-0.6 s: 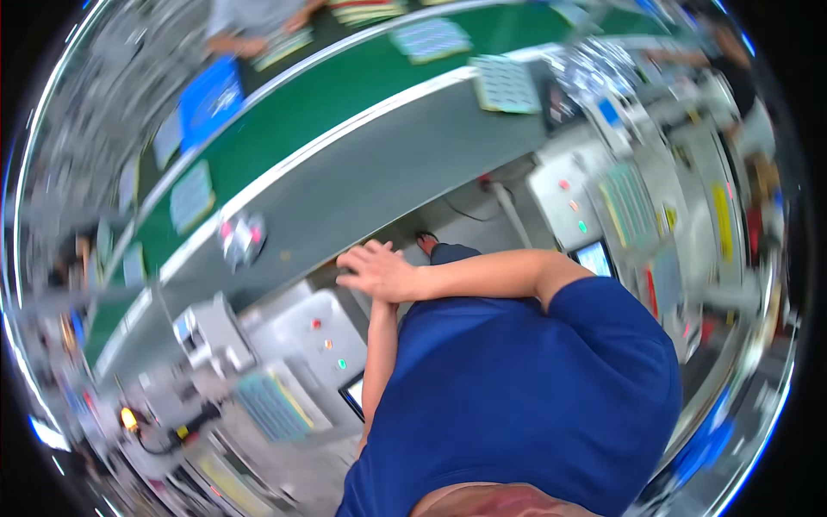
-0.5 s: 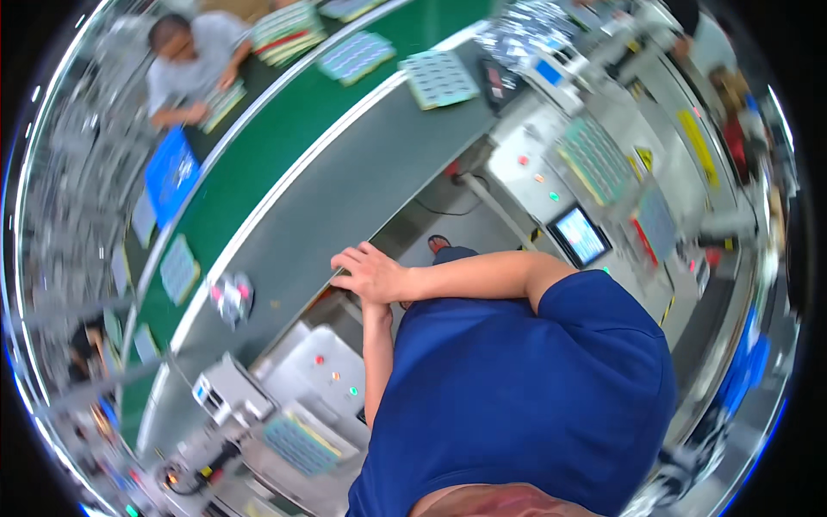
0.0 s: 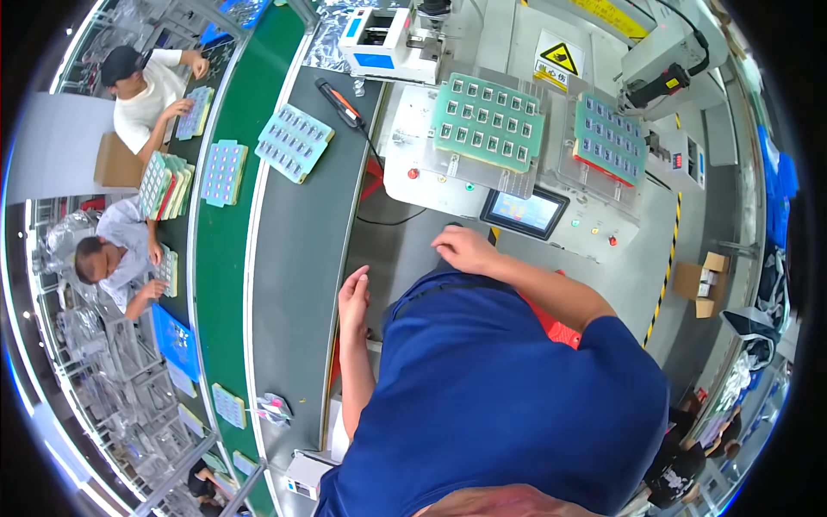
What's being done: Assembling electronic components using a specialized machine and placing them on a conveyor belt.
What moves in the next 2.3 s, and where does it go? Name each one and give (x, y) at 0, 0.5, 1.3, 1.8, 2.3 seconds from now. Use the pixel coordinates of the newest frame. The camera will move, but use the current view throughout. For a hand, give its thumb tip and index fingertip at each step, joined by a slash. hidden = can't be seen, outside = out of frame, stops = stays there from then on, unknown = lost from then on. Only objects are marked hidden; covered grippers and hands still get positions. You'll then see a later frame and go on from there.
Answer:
left hand: (365, 275)/(368, 266) (410, 194)/(413, 190) (456, 93)/(443, 90) (468, 92)/(461, 81) (480, 95)/(480, 85)
right hand: (439, 249)/(434, 246) (464, 217)/(460, 213) (454, 116)/(460, 99) (469, 113)/(477, 99) (490, 106)/(491, 94)

